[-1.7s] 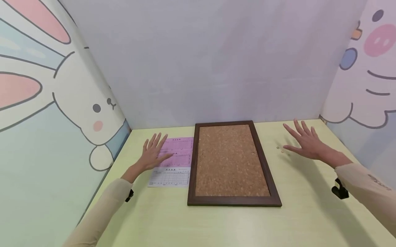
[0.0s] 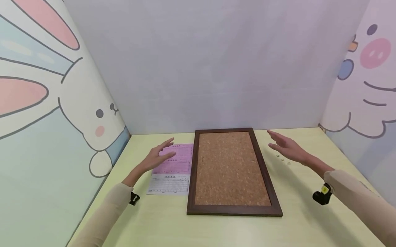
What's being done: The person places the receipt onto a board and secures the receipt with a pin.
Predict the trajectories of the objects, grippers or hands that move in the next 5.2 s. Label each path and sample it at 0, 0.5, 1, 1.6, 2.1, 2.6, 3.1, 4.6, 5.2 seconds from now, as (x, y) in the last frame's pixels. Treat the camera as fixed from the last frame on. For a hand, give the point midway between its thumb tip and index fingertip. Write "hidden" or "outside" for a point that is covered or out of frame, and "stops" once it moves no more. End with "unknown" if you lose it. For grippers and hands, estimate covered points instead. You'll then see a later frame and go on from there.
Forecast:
left hand: (172, 147) (176, 148) (177, 148) (178, 148) (177, 146) (172, 146) (165, 148) (162, 150) (163, 151)
right hand: (271, 138) (268, 141) (266, 141) (265, 144) (264, 145) (264, 146) (264, 148) (258, 149) (257, 149)

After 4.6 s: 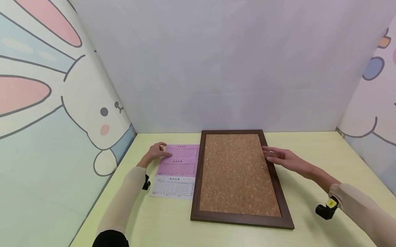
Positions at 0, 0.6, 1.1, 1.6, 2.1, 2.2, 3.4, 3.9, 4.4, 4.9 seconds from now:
pink paper receipt: (181, 152) (181, 151) (180, 151) (179, 152) (178, 149) (177, 148) (182, 144) (187, 144) (192, 145) (200, 146)
left hand: (167, 151) (167, 151) (165, 149) (161, 151) (159, 149) (159, 148) (163, 148) (167, 147) (173, 147) (180, 146)

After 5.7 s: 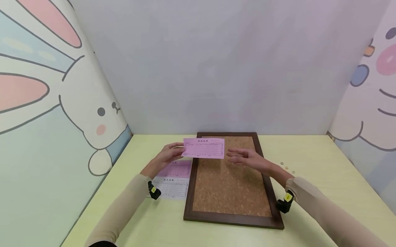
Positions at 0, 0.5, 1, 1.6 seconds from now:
pink paper receipt: (204, 148) (210, 150) (215, 151) (221, 151)
left hand: (184, 148) (191, 149) (195, 149) (201, 150)
right hand: (231, 155) (230, 153) (234, 152) (243, 152)

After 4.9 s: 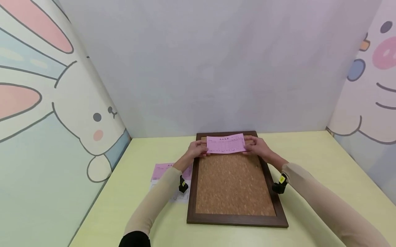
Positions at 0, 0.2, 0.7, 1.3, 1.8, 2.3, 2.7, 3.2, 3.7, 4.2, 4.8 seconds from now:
right hand: (245, 144) (246, 143) (246, 144) (243, 145) (244, 147) (245, 148) (245, 149) (250, 150) (265, 145) (278, 149) (287, 158)

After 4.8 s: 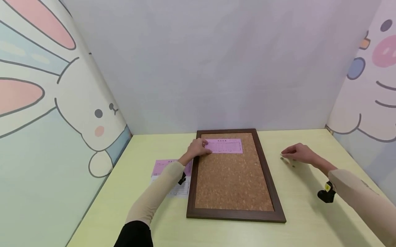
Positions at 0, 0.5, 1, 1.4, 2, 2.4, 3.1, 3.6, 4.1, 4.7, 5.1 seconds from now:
small metal thumbtack: (282, 158) (282, 158) (282, 158) (280, 158) (275, 153) (272, 150) (259, 147) (248, 147) (236, 153) (241, 156) (242, 155)
right hand: (286, 156) (285, 159) (284, 160) (284, 158) (279, 154) (275, 151) (262, 148) (251, 148) (239, 155) (244, 158) (245, 156)

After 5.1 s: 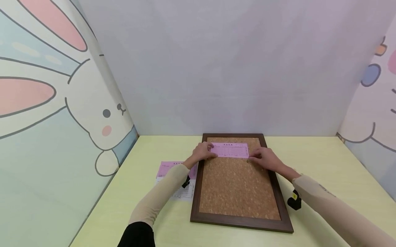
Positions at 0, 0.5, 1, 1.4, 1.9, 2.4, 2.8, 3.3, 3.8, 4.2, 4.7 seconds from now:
small metal thumbtack: (248, 160) (247, 161) (248, 159) (250, 156) (243, 145) (238, 139) (230, 139) (226, 140) stops
right hand: (251, 161) (250, 163) (251, 161) (252, 158) (245, 147) (240, 140) (232, 140) stops

